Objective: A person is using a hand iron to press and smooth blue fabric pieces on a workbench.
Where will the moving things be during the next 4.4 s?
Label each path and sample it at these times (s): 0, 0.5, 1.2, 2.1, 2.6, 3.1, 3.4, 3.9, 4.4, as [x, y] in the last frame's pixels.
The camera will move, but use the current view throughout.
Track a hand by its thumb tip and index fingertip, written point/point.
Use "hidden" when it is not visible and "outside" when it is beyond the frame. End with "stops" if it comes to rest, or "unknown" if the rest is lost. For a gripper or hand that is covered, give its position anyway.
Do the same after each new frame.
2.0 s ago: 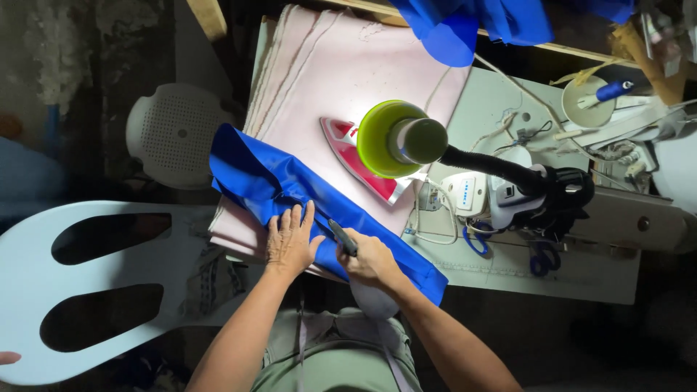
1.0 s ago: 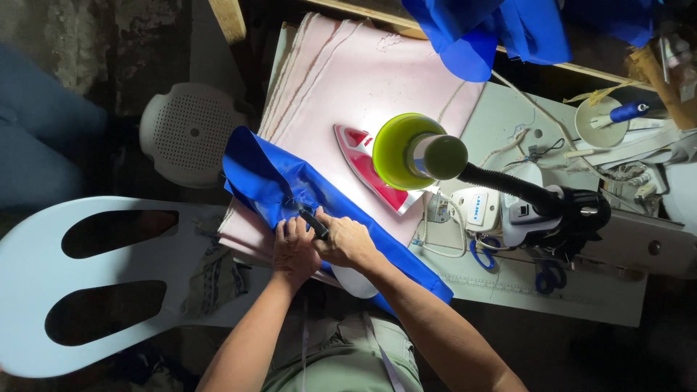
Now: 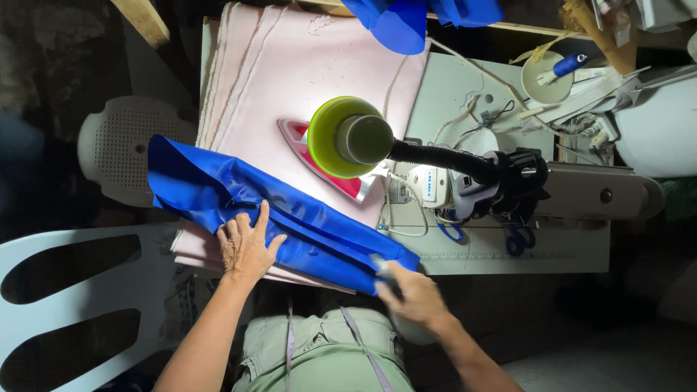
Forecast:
clear spray bottle with black nozzle: [407, 310] [506, 251] stops
red and white clothes iron: [325, 162] [325, 162] [326, 158] [362, 256] [350, 248] [335, 233] [320, 226] [307, 222] [303, 223]
blue fabric piece: [283, 221] [284, 220] [276, 218] [268, 215] [262, 215] [263, 212] [262, 204] [251, 205] [252, 208]
left hand: [283, 235]/[265, 205] [289, 213]/[284, 219] [307, 251]/[304, 221] [291, 255]/[292, 221] [286, 229]/[294, 207] [274, 227]/[284, 193] [258, 222]/[271, 180] [220, 180]/[206, 164] [219, 164]/[213, 180]
right hand: [384, 285]/[383, 270] [528, 241]/[548, 241] [336, 185]/[333, 169] [343, 264]/[340, 238] [327, 257]/[323, 228] [310, 245]/[307, 215] [295, 238]/[291, 207] [280, 232]/[276, 202] [273, 231]/[270, 200]

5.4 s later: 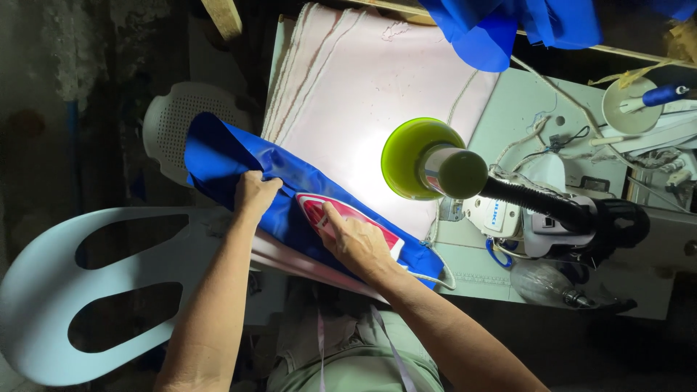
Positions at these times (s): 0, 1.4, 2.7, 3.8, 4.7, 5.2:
red and white clothes iron: [348, 229] [368, 241] [405, 280] [382, 252] [375, 245] [372, 247]
blue fabric piece: [301, 205] [303, 210] [313, 212] [338, 232] [332, 227] [325, 226]
left hand: [277, 185]/[273, 187] [268, 179]/[265, 175] [347, 222]/[312, 197] [324, 204]/[310, 201] [307, 199]/[303, 196] [297, 195]/[295, 193]
right hand: [322, 235]/[324, 205] [343, 249]/[347, 217] [385, 272]/[387, 245] [357, 259]/[360, 229] [351, 254]/[353, 224] [346, 252]/[348, 222]

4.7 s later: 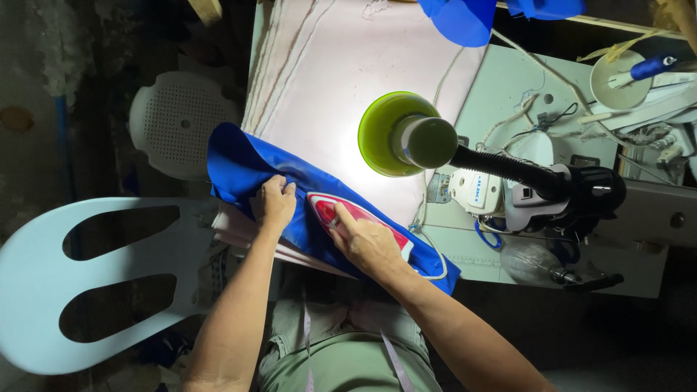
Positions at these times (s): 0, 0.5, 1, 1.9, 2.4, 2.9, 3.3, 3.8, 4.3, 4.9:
red and white clothes iron: [358, 228] [355, 230] [337, 214] [341, 215] [331, 212] [317, 197] [310, 195] [312, 199] [300, 188] [302, 195]
blue fabric piece: [318, 213] [311, 212] [311, 208] [312, 207] [308, 209] [301, 203] [300, 200] [296, 194] [274, 185] [290, 196]
left hand: [292, 185]/[289, 183] [282, 182]/[280, 180] [281, 180]/[279, 181] [281, 177]/[278, 176] [274, 178]/[272, 176] [263, 176]/[255, 170] [261, 177]/[252, 167] [269, 132]/[262, 139] [251, 180]/[247, 176] [392, 297]/[395, 262]
right hand: [335, 238]/[336, 208] [330, 236]/[331, 206] [310, 222]/[312, 194] [314, 220]/[317, 191] [305, 214]/[304, 186] [293, 206]/[293, 177] [284, 201]/[285, 172] [285, 205]/[287, 177] [269, 195]/[273, 168] [273, 199]/[281, 173]

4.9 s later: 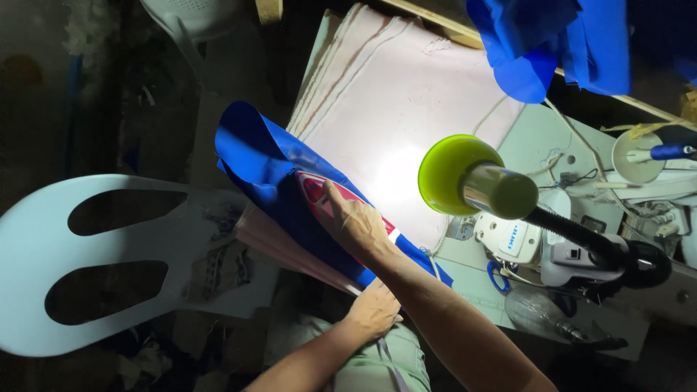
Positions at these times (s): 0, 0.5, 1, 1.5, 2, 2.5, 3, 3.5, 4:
red and white clothes iron: [344, 210] [327, 190] [337, 208] [335, 212] [361, 235] [370, 243] [372, 238] [367, 236] [368, 233]
blue fabric piece: [316, 205] [310, 201] [328, 216] [332, 228] [336, 228] [341, 230] [342, 229] [336, 224] [333, 217]
left hand: [405, 323]/[411, 288] [409, 303]/[416, 286] [418, 329]/[419, 316] [311, 231]/[307, 216] [303, 234]/[307, 205] [317, 208]/[307, 201] [317, 196]/[309, 195] [299, 189]/[300, 192] [294, 182]/[295, 186]
right hand: [316, 210]/[327, 184] [301, 195]/[305, 164] [309, 213]/[315, 184] [309, 208]/[315, 182] [336, 238]/[341, 204] [347, 249]/[352, 216] [348, 243]/[352, 212] [339, 240]/[344, 209] [343, 237]/[348, 209]

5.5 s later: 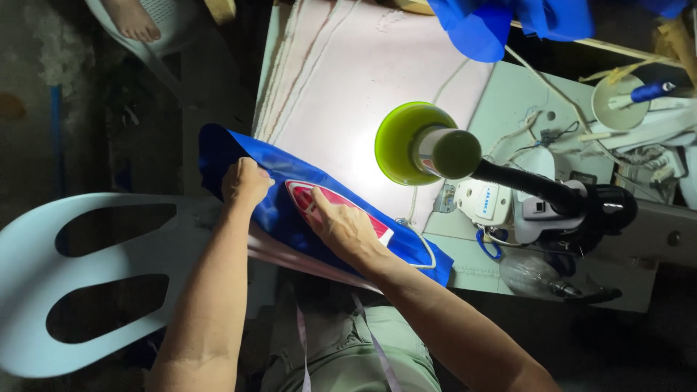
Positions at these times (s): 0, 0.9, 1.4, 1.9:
red and white clothes iron: [338, 216] [359, 232] [361, 232] [343, 216]
left hand: [264, 176]/[265, 177] [279, 181]/[273, 179] [295, 207]/[307, 178] [281, 197]/[295, 164]
right hand: [309, 218]/[312, 189] [334, 239]/[337, 209] [338, 238]/[340, 209] [317, 227]/[319, 197]

